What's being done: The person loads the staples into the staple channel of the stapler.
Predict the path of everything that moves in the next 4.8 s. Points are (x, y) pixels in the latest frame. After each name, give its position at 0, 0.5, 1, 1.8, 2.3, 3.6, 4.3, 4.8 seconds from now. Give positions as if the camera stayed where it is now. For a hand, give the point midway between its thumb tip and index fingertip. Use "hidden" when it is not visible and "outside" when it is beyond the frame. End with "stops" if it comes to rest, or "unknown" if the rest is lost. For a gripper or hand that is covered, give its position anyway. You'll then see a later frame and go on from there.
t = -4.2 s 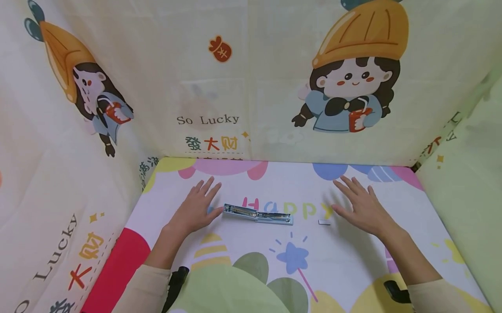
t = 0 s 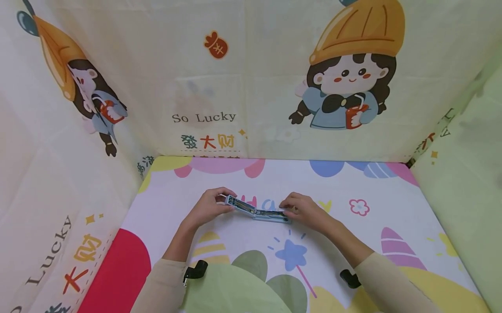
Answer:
small silver strip of staples: (282, 209) (271, 211) (269, 213) hidden hidden hidden hidden (283, 213)
right hand: (282, 213) (269, 215) (267, 216) (266, 217) (266, 217) (273, 220) (278, 220) (282, 217)

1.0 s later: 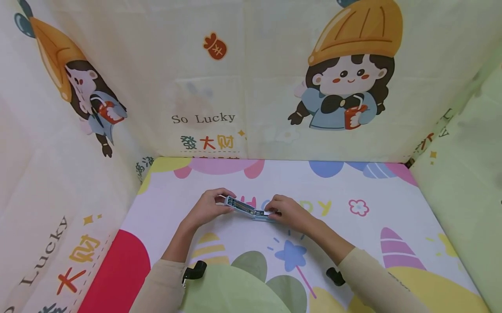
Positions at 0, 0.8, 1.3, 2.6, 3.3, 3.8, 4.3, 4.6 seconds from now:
small silver strip of staples: (268, 213) hidden hidden hidden hidden (282, 213) stops
right hand: (266, 217) (265, 217) (265, 217) (272, 220) (277, 221) (282, 217) (286, 219) (287, 220)

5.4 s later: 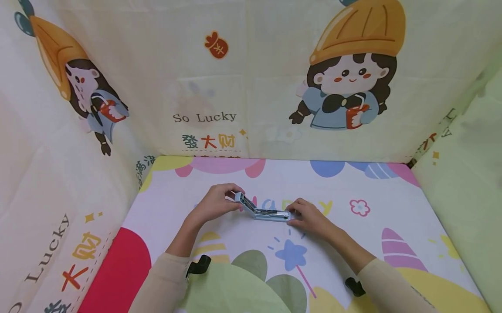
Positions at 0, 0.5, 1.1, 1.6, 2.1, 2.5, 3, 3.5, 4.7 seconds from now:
light blue stapler: (260, 211) (265, 211) (270, 210) (272, 211) (274, 210) (276, 211) stops
left hand: (243, 203) (252, 201) (263, 203) (272, 205) (281, 209) (284, 212) (281, 213) stops

